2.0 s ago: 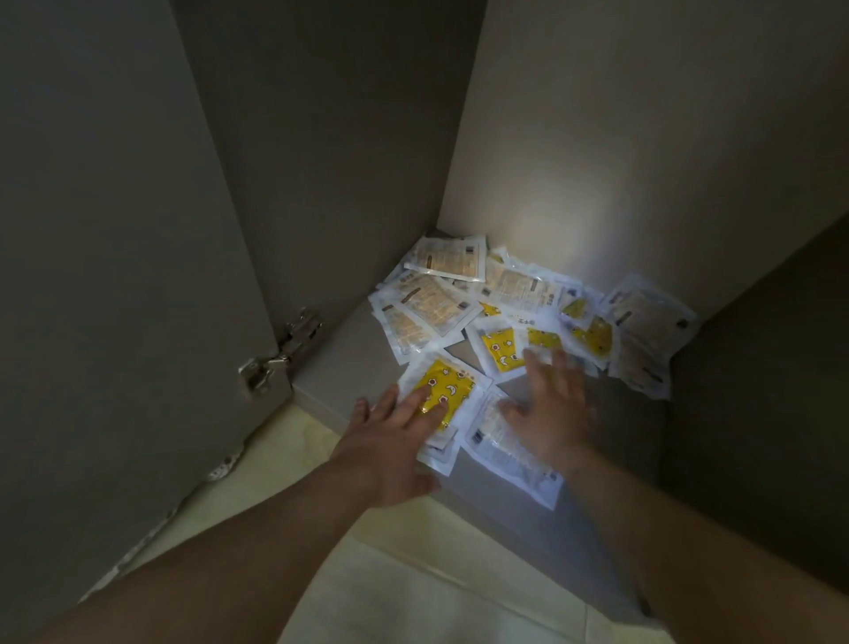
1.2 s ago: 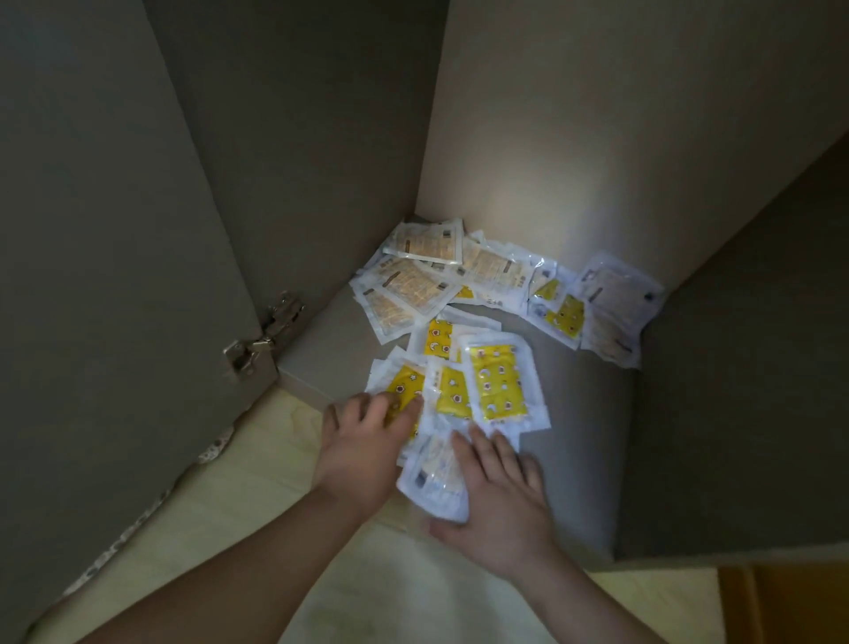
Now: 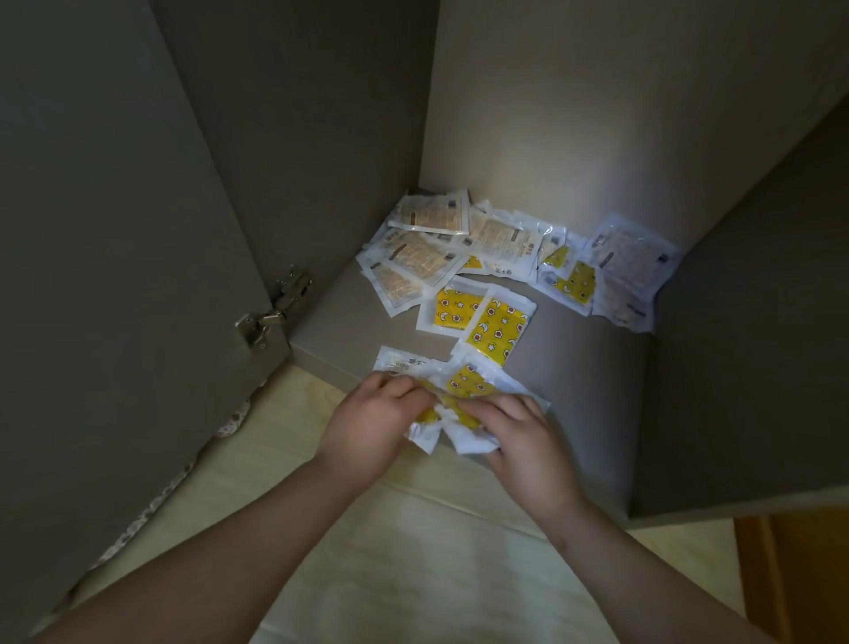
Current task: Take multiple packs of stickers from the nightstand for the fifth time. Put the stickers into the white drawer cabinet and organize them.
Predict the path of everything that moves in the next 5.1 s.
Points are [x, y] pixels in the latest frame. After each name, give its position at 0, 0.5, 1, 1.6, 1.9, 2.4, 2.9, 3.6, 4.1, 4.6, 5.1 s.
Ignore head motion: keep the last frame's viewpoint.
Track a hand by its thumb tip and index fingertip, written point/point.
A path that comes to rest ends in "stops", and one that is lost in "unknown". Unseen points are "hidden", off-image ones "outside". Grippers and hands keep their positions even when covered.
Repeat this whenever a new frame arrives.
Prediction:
bunch of yellow and white sticker packs: [415, 396] [369, 312] [340, 348] hidden hidden hidden hidden hidden hidden hidden hidden
bunch of yellow and white sticker packs: [483, 401] [459, 311] [415, 355] hidden hidden hidden hidden hidden hidden hidden hidden
left hand: [392, 420]/[426, 413] [364, 309]/[356, 291] [334, 340]/[308, 337] unknown
right hand: [488, 443]/[462, 399] [436, 299]/[446, 295] [401, 334]/[418, 325] unknown

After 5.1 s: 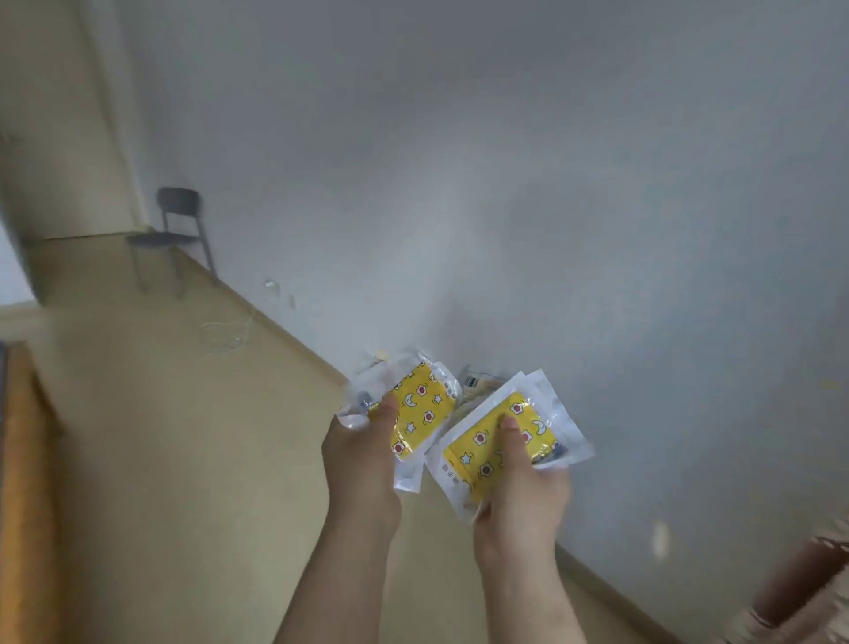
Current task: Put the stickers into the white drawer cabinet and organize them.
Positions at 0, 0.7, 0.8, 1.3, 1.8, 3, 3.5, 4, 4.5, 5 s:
bunch of yellow and white sticker packs: [403, 410] [261, 258] [256, 252] [217, 208] [142, 187] [20, 162] outside outside outside outside
bunch of yellow and white sticker packs: [504, 440] [309, 261] [302, 256] [258, 211] [177, 186] [40, 166] outside outside outside outside
left hand: [391, 394]/[387, 392] [254, 257]/[250, 248] [251, 253]/[247, 243] [215, 211]/[206, 202] [142, 188]/[128, 183] [21, 167]/[19, 160] outside outside outside outside
right hand: [506, 418]/[514, 413] [310, 251]/[315, 246] [301, 245]/[307, 241] [254, 203]/[261, 200] [173, 179]/[179, 178] [35, 162]/[34, 158] outside outside outside outside

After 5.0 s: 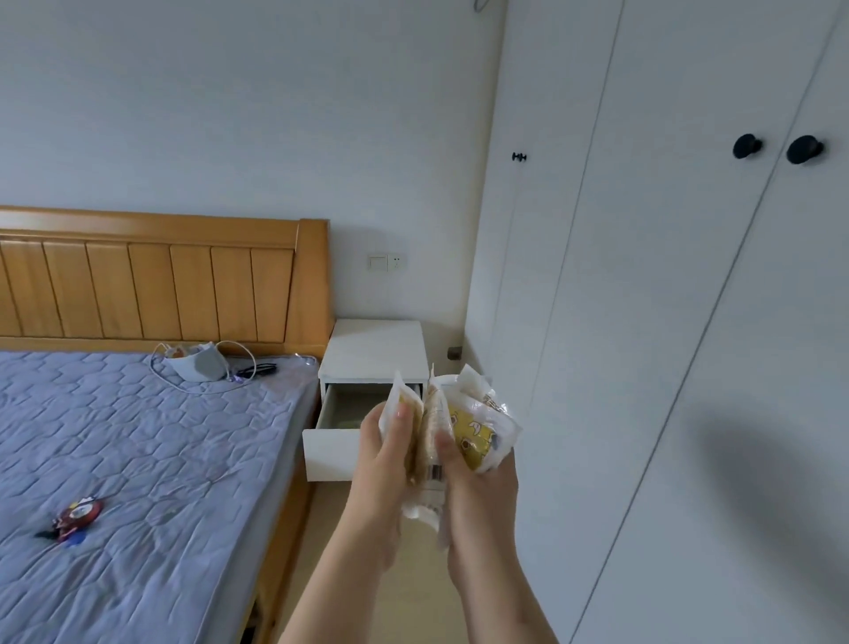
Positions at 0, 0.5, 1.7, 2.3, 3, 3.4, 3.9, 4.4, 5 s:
bunch of yellow and white sticker packs: [405, 428] [352, 354] [365, 352] [358, 410] [366, 431] [363, 436] [350, 433] stops
bunch of yellow and white sticker packs: [467, 432] [388, 349] [398, 348] [397, 410] [397, 413] [395, 421] [371, 429] [388, 415] [379, 424]
left hand: [416, 400]/[417, 396] [357, 339]/[363, 343] [367, 344]/[361, 345] [361, 402]/[355, 403] [365, 420]/[353, 426] [354, 428]/[347, 431] [352, 428]/[344, 419] [363, 425]/[367, 416] [366, 429]/[368, 426]
right hand: [434, 427]/[456, 401] [379, 339]/[383, 327] [399, 340]/[395, 344] [405, 401]/[401, 406] [403, 406]/[400, 407] [399, 414]/[396, 415] [377, 419]/[376, 427] [392, 405]/[393, 413] [375, 422]/[380, 421]

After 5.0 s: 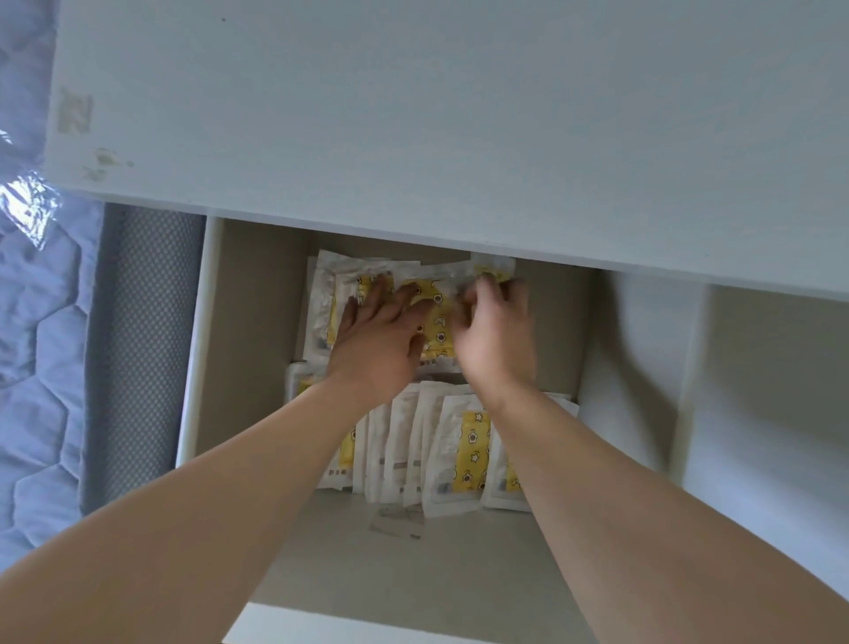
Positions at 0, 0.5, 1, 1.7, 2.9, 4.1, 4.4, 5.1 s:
bunch of yellow and white sticker packs: [378, 313] [367, 314] [374, 313] [369, 307] [360, 314] [354, 307] [353, 312] [342, 321]
bunch of yellow and white sticker packs: [467, 312] [492, 321] [503, 316] [486, 311] [443, 322] [397, 315] [417, 322] [408, 318]
left hand: [418, 327]/[429, 290] [442, 335]/[420, 280] [431, 320]/[432, 327] [394, 316]/[399, 314] [346, 312]/[360, 290] [381, 301]/[356, 245] [398, 318]/[392, 244] [391, 339]/[383, 266]
right hand: [453, 308]/[470, 290] [501, 343]/[499, 291] [506, 343]/[519, 297] [528, 316]/[528, 278] [431, 331]/[486, 280] [391, 300]/[430, 269] [436, 295]/[471, 288] [428, 325]/[439, 293]

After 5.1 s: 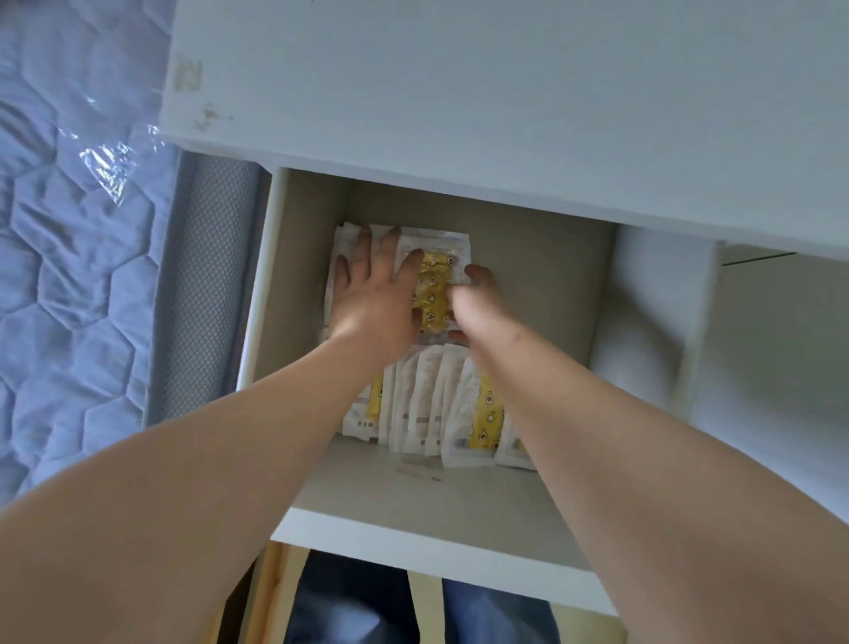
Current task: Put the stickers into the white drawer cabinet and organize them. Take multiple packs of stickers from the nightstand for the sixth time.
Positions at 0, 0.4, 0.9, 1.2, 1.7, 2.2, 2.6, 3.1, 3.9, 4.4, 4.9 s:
bunch of yellow and white sticker packs: [378, 281] [397, 316] [397, 316] [397, 316] hidden hidden hidden hidden hidden hidden hidden
bunch of yellow and white sticker packs: [434, 288] [450, 300] [450, 300] [450, 300] [450, 300] hidden hidden hidden hidden hidden hidden
left hand: [419, 303]/[415, 237] [429, 322]/[422, 256] [627, 394]/[545, 186] unknown
right hand: [453, 294]/[462, 267] [478, 322]/[488, 294] [847, 437]/[720, 347] unknown

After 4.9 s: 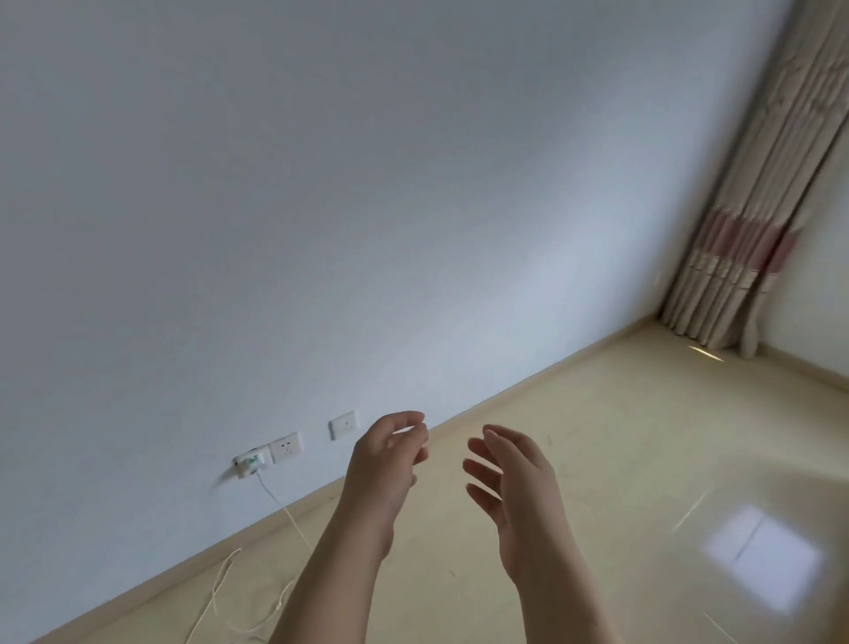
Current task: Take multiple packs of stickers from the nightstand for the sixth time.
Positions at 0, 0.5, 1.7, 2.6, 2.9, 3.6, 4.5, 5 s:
left hand: [420, 421]/[431, 412] [589, 275]/[599, 269] [774, 216]/[781, 213] outside outside outside outside outside
right hand: [484, 435]/[476, 426] [635, 291]/[630, 288] [808, 227]/[806, 224] outside outside outside outside outside

